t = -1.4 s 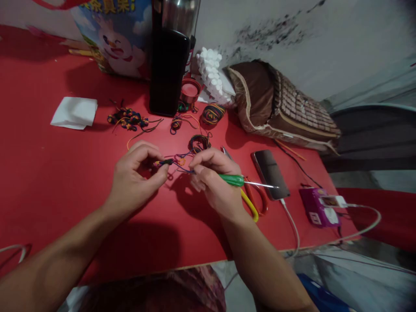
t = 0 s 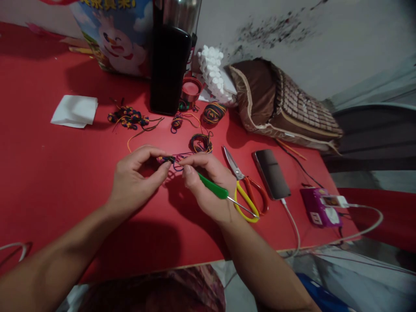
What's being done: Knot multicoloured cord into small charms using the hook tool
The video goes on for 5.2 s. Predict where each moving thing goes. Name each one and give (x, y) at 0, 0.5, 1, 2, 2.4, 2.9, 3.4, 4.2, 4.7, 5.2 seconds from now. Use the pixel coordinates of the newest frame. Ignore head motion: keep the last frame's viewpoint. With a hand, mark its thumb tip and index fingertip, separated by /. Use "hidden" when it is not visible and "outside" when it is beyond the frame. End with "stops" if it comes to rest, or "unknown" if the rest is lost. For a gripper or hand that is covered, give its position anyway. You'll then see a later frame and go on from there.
green-handled hook tool: (214, 188) (199, 199) (193, 194) (174, 173) (179, 200) (177, 194) (186, 190) (182, 186) (205, 177) (207, 180)
knotted multicoloured cord charm: (166, 160) (166, 160) (166, 163) (156, 151) (173, 171) (166, 162) (164, 160) (157, 153) (160, 158) (161, 161)
left hand: (168, 164)/(170, 160) (166, 161)/(165, 163) (167, 168)/(170, 166) (158, 152)/(152, 147) (180, 180)/(178, 175) (173, 165)/(169, 162) (168, 165)/(169, 161) (162, 155)/(158, 152) (163, 160)/(164, 158) (165, 162)/(164, 161)
right hand: (184, 166)/(178, 167) (174, 177)/(164, 174) (172, 174)/(163, 168) (172, 165)/(167, 165) (181, 163)/(175, 167) (188, 175)/(179, 179) (174, 173)/(175, 173) (171, 175)/(167, 165) (183, 166)/(176, 170) (183, 170)/(177, 172)

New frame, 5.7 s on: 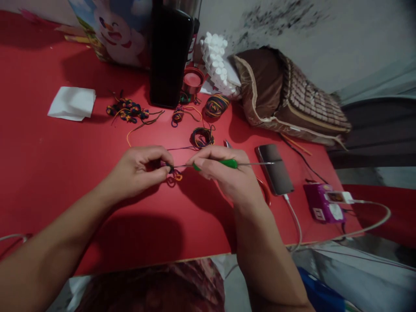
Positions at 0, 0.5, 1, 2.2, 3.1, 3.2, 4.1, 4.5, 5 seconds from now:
green-handled hook tool: (221, 164) (206, 181) (218, 170) (208, 180) (192, 187) (190, 187) (181, 185) (200, 176) (193, 156)
knotted multicoloured cord charm: (168, 167) (164, 153) (163, 156) (161, 155) (160, 152) (160, 152) (159, 149) (159, 152) (165, 156)
left hand: (169, 171)/(173, 173) (170, 153)/(168, 153) (167, 157)/(166, 155) (162, 154)/(161, 152) (161, 151)/(160, 150) (161, 151)/(158, 149) (158, 147)/(154, 144) (160, 150)/(156, 149) (168, 155)/(164, 152)
right hand: (194, 160)/(191, 168) (184, 167)/(173, 165) (189, 158)/(183, 161) (182, 168)/(172, 164) (173, 175)/(164, 165) (173, 175)/(163, 165) (167, 171)/(160, 159) (175, 164)/(169, 161) (192, 150)/(188, 154)

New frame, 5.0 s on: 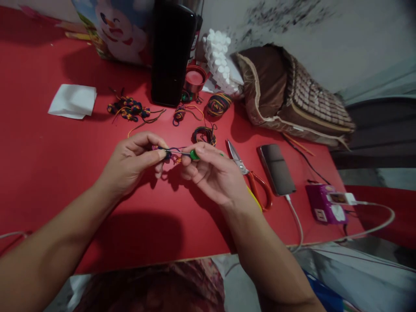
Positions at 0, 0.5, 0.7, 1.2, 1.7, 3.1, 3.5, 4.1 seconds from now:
green-handled hook tool: (194, 155) (210, 165) (212, 167) (204, 159) (206, 162) (231, 178) (203, 168) (203, 166)
knotted multicoloured cord charm: (166, 155) (167, 154) (168, 151) (172, 151) (172, 151) (169, 150) (173, 150) (176, 152)
left hand: (169, 154)/(165, 151) (175, 154)/(175, 148) (172, 152)/(171, 141) (176, 159)/(172, 148) (174, 153)/(171, 145) (170, 146)/(171, 141) (171, 149)/(174, 142) (171, 155)/(178, 148)
right hand: (194, 149)/(190, 153) (186, 157)/(177, 157) (187, 155)/(176, 157) (195, 141)/(185, 153) (192, 145)/(189, 157) (222, 151)/(197, 153) (171, 158)/(179, 158) (174, 158)/(178, 161)

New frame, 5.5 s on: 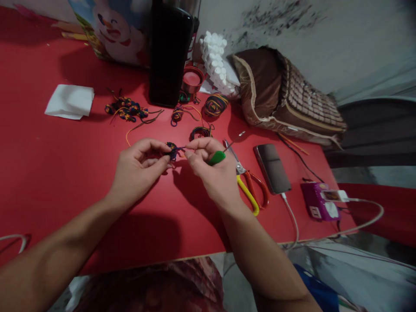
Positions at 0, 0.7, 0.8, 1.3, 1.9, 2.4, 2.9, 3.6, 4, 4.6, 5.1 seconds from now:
green-handled hook tool: (216, 158) (203, 163) (206, 162) (220, 156) (217, 156) (204, 166) (204, 164) (204, 160) (206, 158) (206, 165) (201, 164)
right hand: (185, 150)/(187, 150) (176, 159)/(175, 159) (179, 157)/(177, 158) (189, 148)/(188, 154) (187, 149)/(186, 153) (177, 158)/(175, 159) (176, 157)/(174, 158) (176, 158)/(176, 162) (175, 154)/(178, 159) (175, 156)/(178, 155) (176, 158)/(176, 161)

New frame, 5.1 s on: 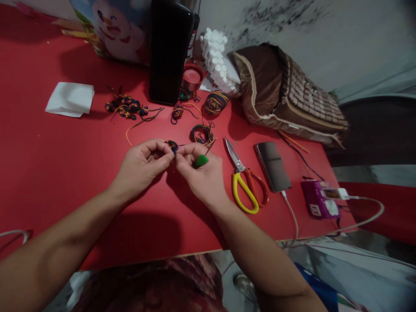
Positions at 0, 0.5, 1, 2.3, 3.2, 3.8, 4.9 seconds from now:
green-handled hook tool: (201, 161) (205, 157) (195, 165) (218, 161) (203, 158) (231, 150) (211, 149)
knotted multicoloured cord charm: (172, 147) (172, 147) (173, 148) (173, 158) (172, 158) (171, 154) (172, 151)
left hand: (178, 156)/(171, 157) (175, 151)/(168, 154) (177, 155)/(169, 157) (174, 155)/(178, 150) (182, 165)/(177, 170) (175, 158)/(177, 137) (173, 149)/(176, 146)
right hand: (176, 156)/(176, 158) (180, 150)/(182, 152) (172, 159)/(174, 161) (179, 155)/(180, 156) (177, 157)/(183, 165) (204, 136)/(196, 142) (186, 141)/(189, 146)

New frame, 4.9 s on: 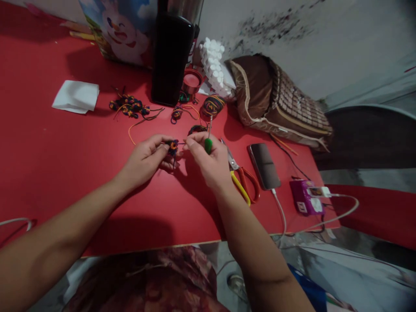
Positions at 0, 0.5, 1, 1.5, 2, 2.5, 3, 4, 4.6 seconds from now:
green-handled hook tool: (208, 146) (213, 144) (203, 144) (197, 148) (189, 156) (180, 164) stops
knotted multicoloured cord charm: (172, 147) (174, 152) (178, 151) (177, 153) (168, 143) (159, 132) (159, 135) (162, 144) (164, 148)
scissors with yellow and red handles: (237, 171) (237, 171) (237, 171) (237, 171) (237, 171) (235, 169) (234, 172) (205, 192) (203, 188)
left hand: (173, 145)/(176, 143) (175, 153)/(177, 149) (179, 154)/(177, 140) (182, 158)/(184, 148) (174, 150)/(166, 142) (167, 138)/(155, 132) (167, 139)/(158, 134) (170, 146)/(162, 144) (169, 151)/(166, 149)
right hand: (185, 138)/(188, 143) (188, 139)/(190, 136) (181, 146)/(185, 146) (178, 149)/(180, 150) (178, 154)/(180, 154) (239, 183)/(243, 163) (232, 186)/(234, 175) (191, 201)/(189, 197) (186, 192)/(190, 193)

